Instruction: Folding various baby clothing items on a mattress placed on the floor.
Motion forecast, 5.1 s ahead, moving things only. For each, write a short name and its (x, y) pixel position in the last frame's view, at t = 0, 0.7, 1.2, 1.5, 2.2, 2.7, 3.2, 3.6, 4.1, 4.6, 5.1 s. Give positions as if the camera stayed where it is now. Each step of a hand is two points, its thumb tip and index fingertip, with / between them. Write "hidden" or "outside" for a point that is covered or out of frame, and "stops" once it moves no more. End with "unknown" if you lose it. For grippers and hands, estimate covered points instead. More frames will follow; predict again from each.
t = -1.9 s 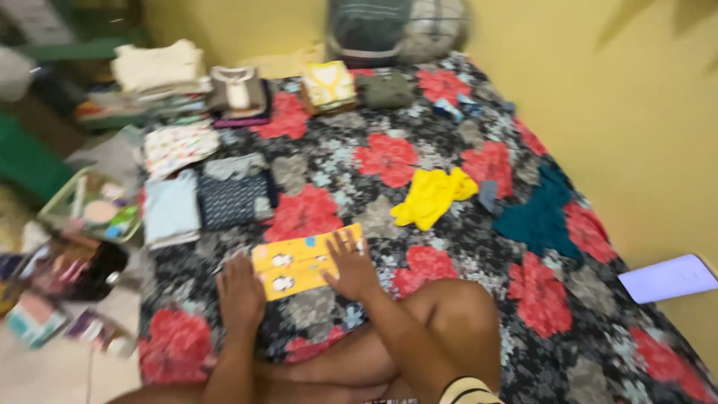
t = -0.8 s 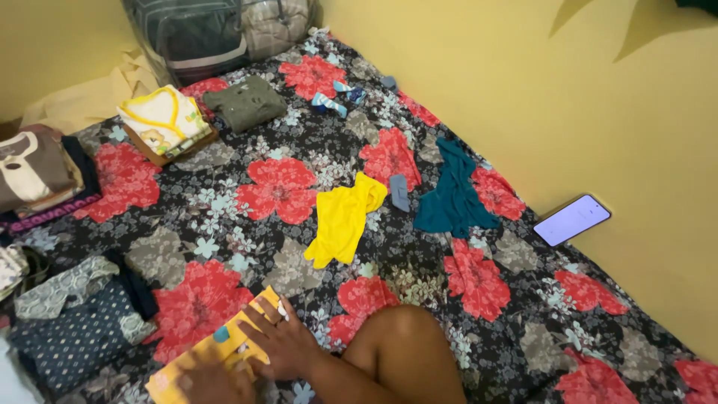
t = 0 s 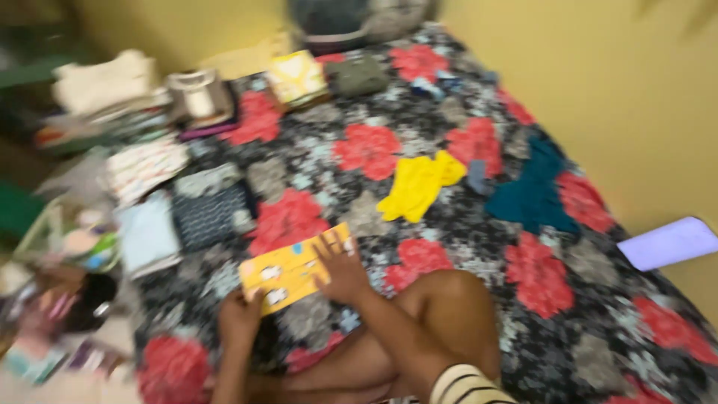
yellow-orange penguin print baby shirt: (296, 269) (311, 271) (315, 278) (309, 274) (314, 269) (316, 270) (316, 266) (318, 264) (314, 262) (317, 257) (325, 256)
left hand: (262, 292)/(253, 298) (271, 310)/(261, 311) (287, 306)/(278, 297) (284, 302)/(272, 291) (285, 288)/(280, 282) (273, 290)/(270, 282) (289, 293)/(282, 286) (281, 274)/(273, 277) (270, 278)/(267, 278) (295, 281)/(283, 262) (332, 286)/(326, 254)
right hand: (314, 277)/(314, 243) (260, 271)/(240, 266) (286, 265)/(278, 269) (291, 257)/(289, 252) (281, 256)/(287, 248) (275, 260)/(281, 255) (282, 258)/(279, 244) (285, 265)/(277, 251) (284, 290)/(281, 264) (278, 266)/(285, 262) (331, 244)/(321, 242)

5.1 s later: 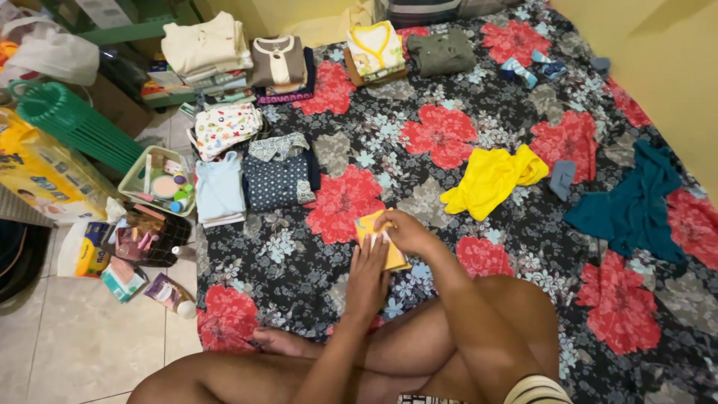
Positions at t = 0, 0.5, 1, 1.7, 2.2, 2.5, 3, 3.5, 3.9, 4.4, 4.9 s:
yellow-orange penguin print baby shirt: (380, 240) (380, 243) (382, 243) (337, 215) (339, 247) (342, 246) (339, 259) (348, 284) (354, 283) stops
left hand: (386, 272)/(385, 240) (383, 274)/(390, 254) (374, 249)/(353, 236) (335, 225)/(324, 210) (318, 253)/(306, 251) (318, 250)/(313, 248) (321, 260)/(308, 241) (341, 336)/(343, 332) (325, 264)/(309, 249) (356, 299)/(350, 292) (318, 252)/(302, 248)
right hand: (388, 230)/(378, 225) (393, 247)/(382, 211) (393, 236)/(406, 211) (379, 223)/(384, 209) (363, 236)/(368, 236) (359, 240)/(363, 236) (353, 264)/(344, 238) (392, 328)/(378, 308) (373, 269)/(388, 257) (374, 284)/(388, 282) (357, 245)/(371, 254)

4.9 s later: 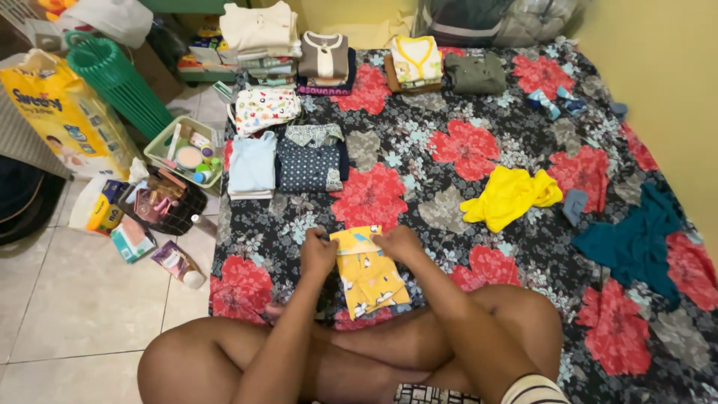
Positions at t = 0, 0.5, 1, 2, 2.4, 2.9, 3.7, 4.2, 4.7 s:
yellow-orange penguin print baby shirt: (369, 270) (367, 265) (370, 283) (372, 262) (365, 250) (364, 250) (350, 256) stops
left hand: (335, 238)/(320, 233) (330, 221)/(332, 219) (353, 299)/(342, 290) (364, 260)/(364, 241) (328, 236)/(333, 238) (353, 271)/(352, 266) (336, 252)/(326, 243) (346, 254)/(334, 232) (327, 236)/(326, 236)
right hand: (374, 237)/(386, 248) (375, 212)/(372, 212) (397, 292)/(395, 288) (401, 242)/(395, 240) (403, 234)/(403, 232) (363, 243)/(359, 214) (364, 249)/(364, 223) (353, 254)/(356, 225) (357, 232)/(355, 228)

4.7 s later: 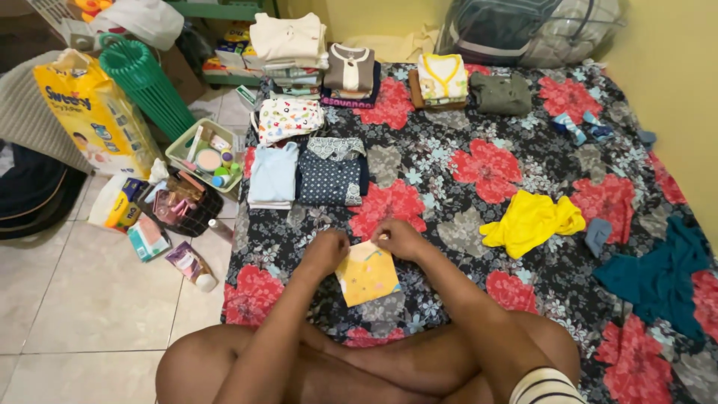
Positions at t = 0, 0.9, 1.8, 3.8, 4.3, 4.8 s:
yellow-orange penguin print baby shirt: (367, 273) (365, 272) (419, 157) (437, 81) (446, 73) (446, 73)
left hand: (345, 247)/(344, 246) (333, 244)/(326, 236) (386, 248)/(384, 226) unknown
right hand: (375, 243)/(373, 239) (376, 244)/(381, 220) (429, 153)/(427, 151) (413, 86)/(423, 64) (413, 74)/(424, 52) (415, 81)/(426, 63)

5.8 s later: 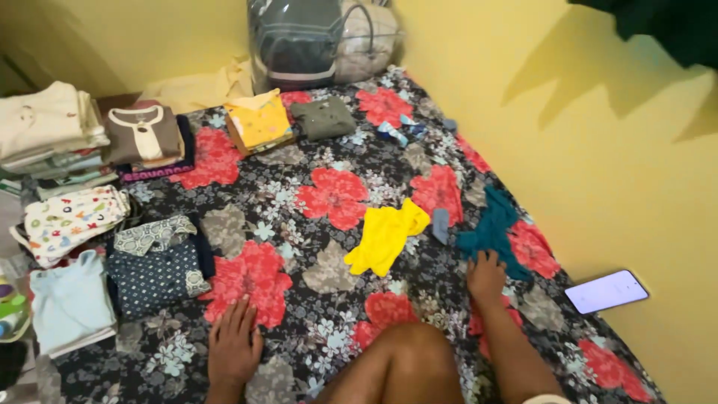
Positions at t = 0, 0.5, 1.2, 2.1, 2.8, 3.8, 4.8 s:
teal baby garment: (494, 233) (549, 240) (698, 188) outside (250, 398) outside outside
left hand: (258, 331)/(252, 305) (260, 362)/(254, 341) (280, 389)/(286, 370) outside outside (234, 383)/(232, 386) outside
right hand: (468, 260)/(482, 249) (579, 180)/(576, 185) (558, 179)/(555, 177) (408, 319)/(404, 273) (288, 386)/(289, 358) (261, 396)/(254, 365) outside

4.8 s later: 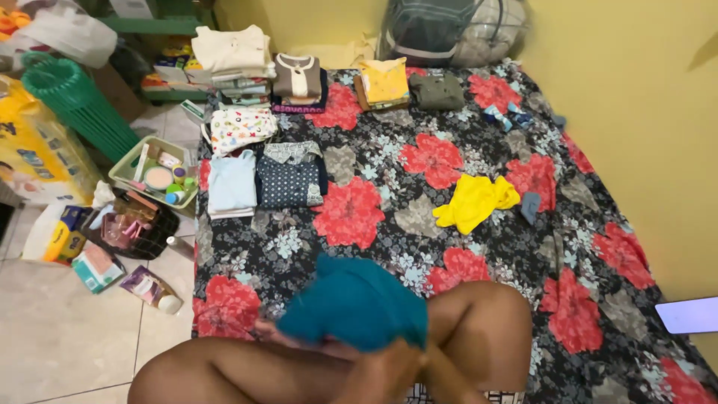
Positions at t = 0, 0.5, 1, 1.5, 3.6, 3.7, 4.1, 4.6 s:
teal baby garment: (357, 303) (425, 294) (502, 301) (343, 282) (411, 267) (400, 282) (404, 290) (395, 229)
right hand: (378, 341)/(375, 329) (346, 369)/(341, 356) (335, 342)/(327, 329) (370, 294)/(355, 286) (492, 232)/(492, 218) (469, 247)/(469, 234) (405, 274)/(401, 257) (452, 225)/(455, 217)

